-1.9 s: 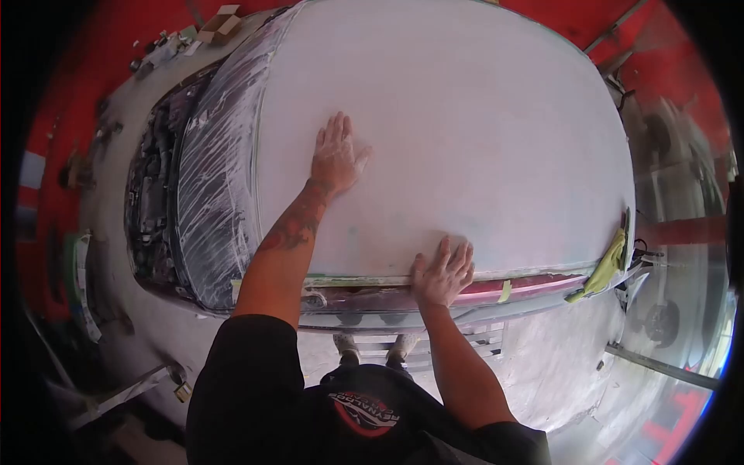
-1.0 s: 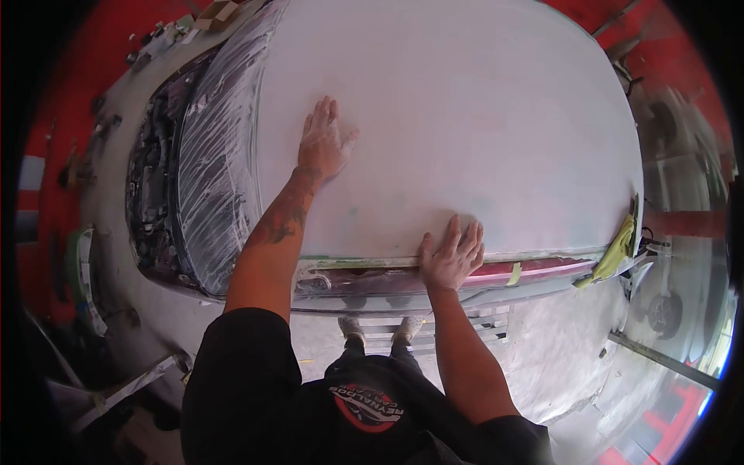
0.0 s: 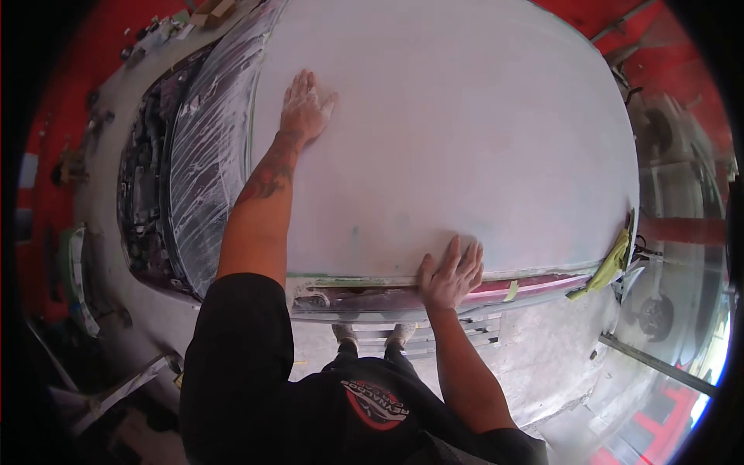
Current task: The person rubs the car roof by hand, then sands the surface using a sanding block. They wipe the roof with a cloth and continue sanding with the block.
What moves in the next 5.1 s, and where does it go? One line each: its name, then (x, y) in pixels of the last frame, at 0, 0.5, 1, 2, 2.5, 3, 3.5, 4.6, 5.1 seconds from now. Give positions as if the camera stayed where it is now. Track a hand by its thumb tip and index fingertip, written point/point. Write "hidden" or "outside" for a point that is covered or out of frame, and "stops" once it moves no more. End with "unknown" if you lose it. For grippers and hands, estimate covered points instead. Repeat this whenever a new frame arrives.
left hand: (334, 97)/(308, 74) (332, 151)/(306, 121) (338, 201)/(307, 170) (344, 136)/(315, 108) (349, 182)/(318, 151) (363, 236)/(332, 202) (387, 226)/(363, 188) (431, 151)/(417, 113) (431, 226)/(425, 185)

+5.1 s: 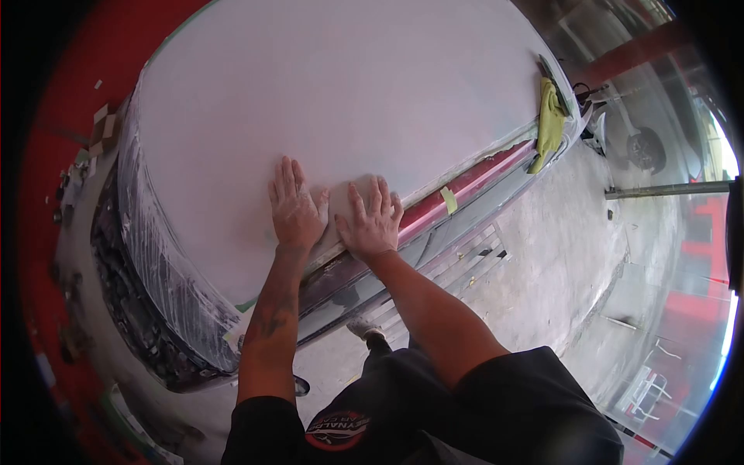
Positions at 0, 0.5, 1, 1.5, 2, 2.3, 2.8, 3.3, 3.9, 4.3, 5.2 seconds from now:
left hand: (324, 192)/(293, 164) (342, 199)/(314, 173) (352, 94)/(322, 73) unknown
right hand: (341, 217)/(353, 184) (373, 196)/(379, 163) (475, 130)/(481, 100) stops

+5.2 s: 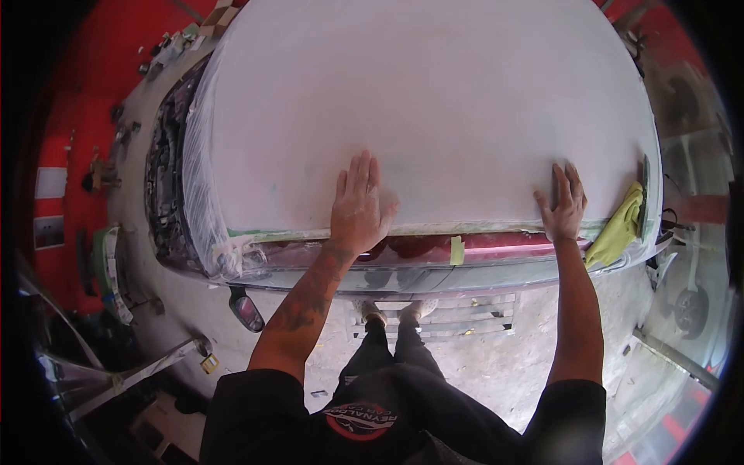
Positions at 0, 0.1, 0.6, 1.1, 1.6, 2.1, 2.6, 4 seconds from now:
left hand: (392, 203)/(373, 159) (390, 216)/(370, 172) (371, 129)/(348, 95) (349, 162)/(325, 128) (341, 220)/(317, 182) (377, 152)/(357, 112) (441, 66)/(419, 34) (430, 179)/(418, 133)

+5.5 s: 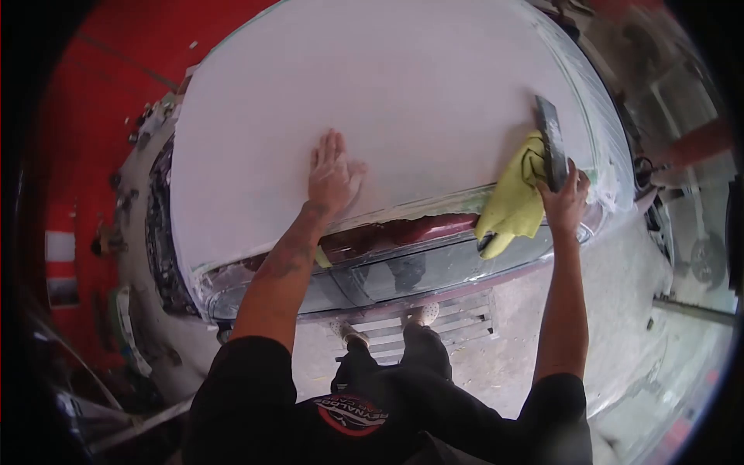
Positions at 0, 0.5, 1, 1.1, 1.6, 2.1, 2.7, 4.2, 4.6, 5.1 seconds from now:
long gray sanding block: (552, 144) (512, 120) (309, 139) (301, 141) (309, 133) (216, 177) (235, 152) (401, 115) (259, 141) (257, 134)
left hand: (361, 166)/(337, 135) (254, 207)/(232, 191) (212, 228)/(196, 218) (211, 230)/(196, 221) stops
right hand: (544, 183)/(572, 161) (530, 164)/(536, 151) (336, 157)/(344, 136) (319, 159)/(316, 137) (319, 152)/(319, 128) (215, 188)/(210, 178) (235, 159)/(231, 145) (384, 110)/(399, 89) (262, 150)/(254, 132) (251, 141)/(249, 119)

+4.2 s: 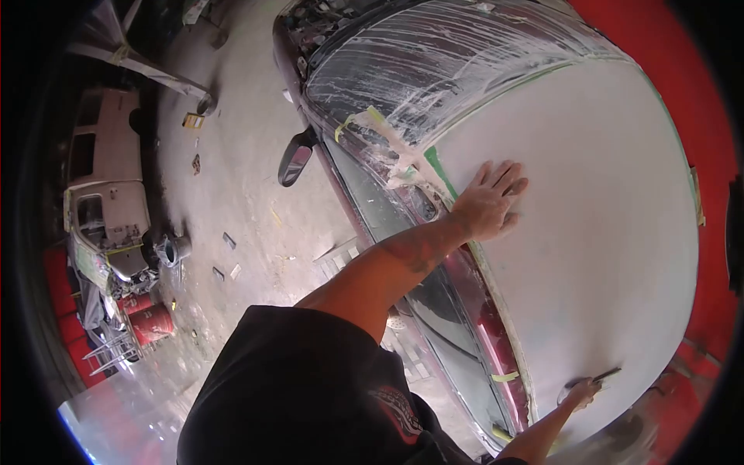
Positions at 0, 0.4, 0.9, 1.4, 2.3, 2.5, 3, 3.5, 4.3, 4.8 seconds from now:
long gray sanding block: (591, 384) (605, 279) (612, 275) (602, 339) (613, 313) (590, 215) (593, 242) (604, 342) (589, 211) (611, 315)
right hand: (596, 369)/(607, 373) (598, 286)/(615, 276) (609, 271)/(627, 265) (606, 330)/(623, 332) (616, 302)/(632, 300) (591, 211)/(606, 196) (591, 233)/(610, 220) (609, 331)/(623, 333) (586, 201)/(600, 185) (615, 301)/(633, 300)

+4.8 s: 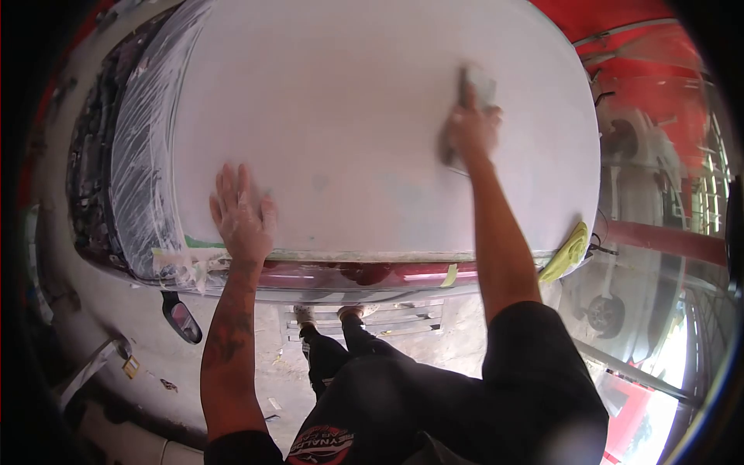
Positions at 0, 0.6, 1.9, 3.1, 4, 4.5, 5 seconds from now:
long gray sanding block: (468, 119) (487, 129) (455, 99) (513, 145) (325, 79) (439, 109) (522, 159)
right hand: (455, 106)/(471, 83) (474, 115)/(492, 96) (435, 83)/(452, 64) (505, 119)/(522, 115) (303, 75)/(315, 46) (418, 91)/(437, 71) (516, 139)/(534, 132)

